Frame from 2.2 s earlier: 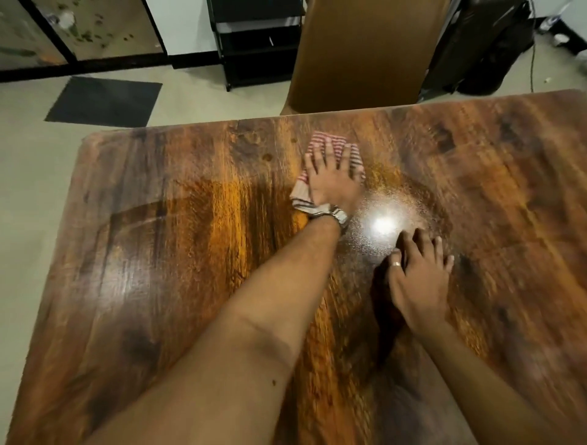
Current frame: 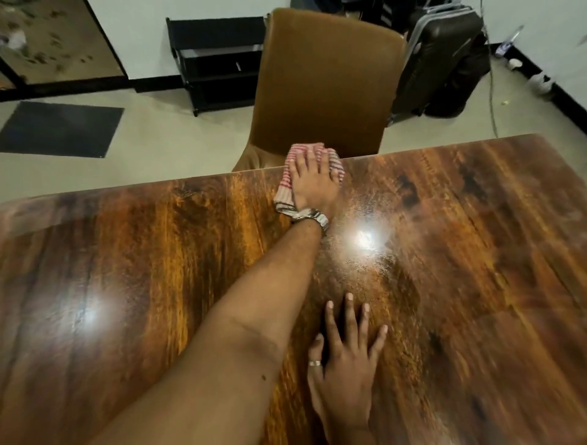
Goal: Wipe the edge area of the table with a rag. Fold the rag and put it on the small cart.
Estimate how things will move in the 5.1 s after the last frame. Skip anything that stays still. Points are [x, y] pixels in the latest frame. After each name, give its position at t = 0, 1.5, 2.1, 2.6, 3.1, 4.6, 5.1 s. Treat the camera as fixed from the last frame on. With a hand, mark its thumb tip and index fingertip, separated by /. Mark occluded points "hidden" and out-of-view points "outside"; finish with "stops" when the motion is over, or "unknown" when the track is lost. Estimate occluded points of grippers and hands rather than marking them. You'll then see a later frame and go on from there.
red and white checkered rag: [308, 176] [75, 207] [26, 234] [220, 230] [405, 186] [318, 330] outside
left hand: [332, 172]/[319, 154] [106, 188]/[85, 171] [53, 219]/[33, 198] [246, 226]/[229, 200] [430, 193]/[420, 170] [354, 355]/[348, 316] outside
right hand: [318, 336]/[329, 301] [314, 336]/[330, 304] [316, 339]/[330, 305] [326, 335]/[329, 306] [382, 342]/[385, 314] unknown

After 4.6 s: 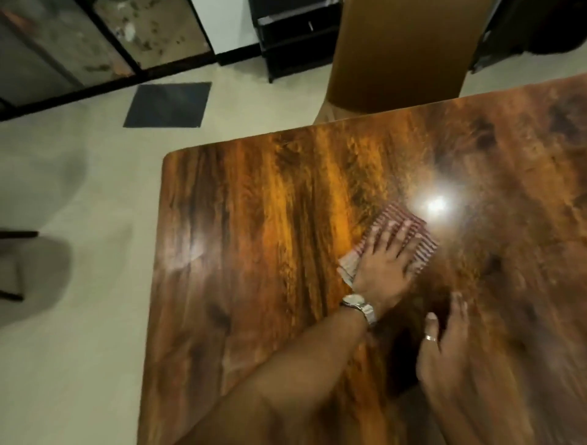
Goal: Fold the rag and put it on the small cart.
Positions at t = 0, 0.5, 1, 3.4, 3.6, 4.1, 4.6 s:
red and white checkered rag: [387, 244] [180, 321] [297, 354] [35, 389] outside outside outside
left hand: [416, 262]/[413, 235] [202, 315]/[193, 292] [324, 369]/[313, 332] [32, 412]/[11, 376] outside outside outside

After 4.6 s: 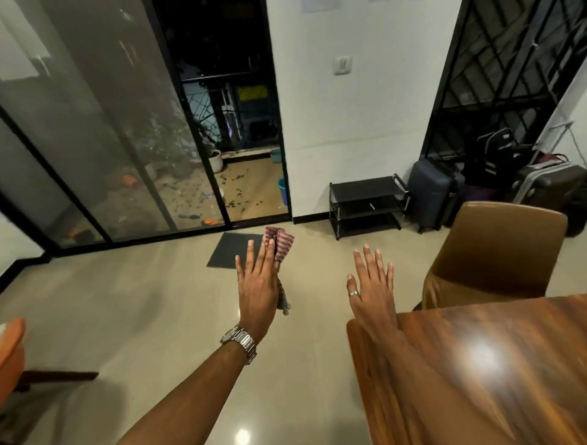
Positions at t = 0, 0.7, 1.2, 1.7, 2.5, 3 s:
red and white checkered rag: [279, 253] [320, 178] [342, 154] [364, 136] [409, 137] [403, 165]
left hand: [273, 272]/[268, 243] [311, 190]/[312, 170] [335, 160]/[336, 148] [360, 141]/[359, 128] [408, 135]/[404, 129] [396, 162]/[392, 160]
right hand: [353, 277]/[357, 251] [365, 203]/[372, 186] [381, 176]/[389, 162] [396, 152]/[402, 141] [407, 142]/[404, 140] [408, 162]/[405, 161]

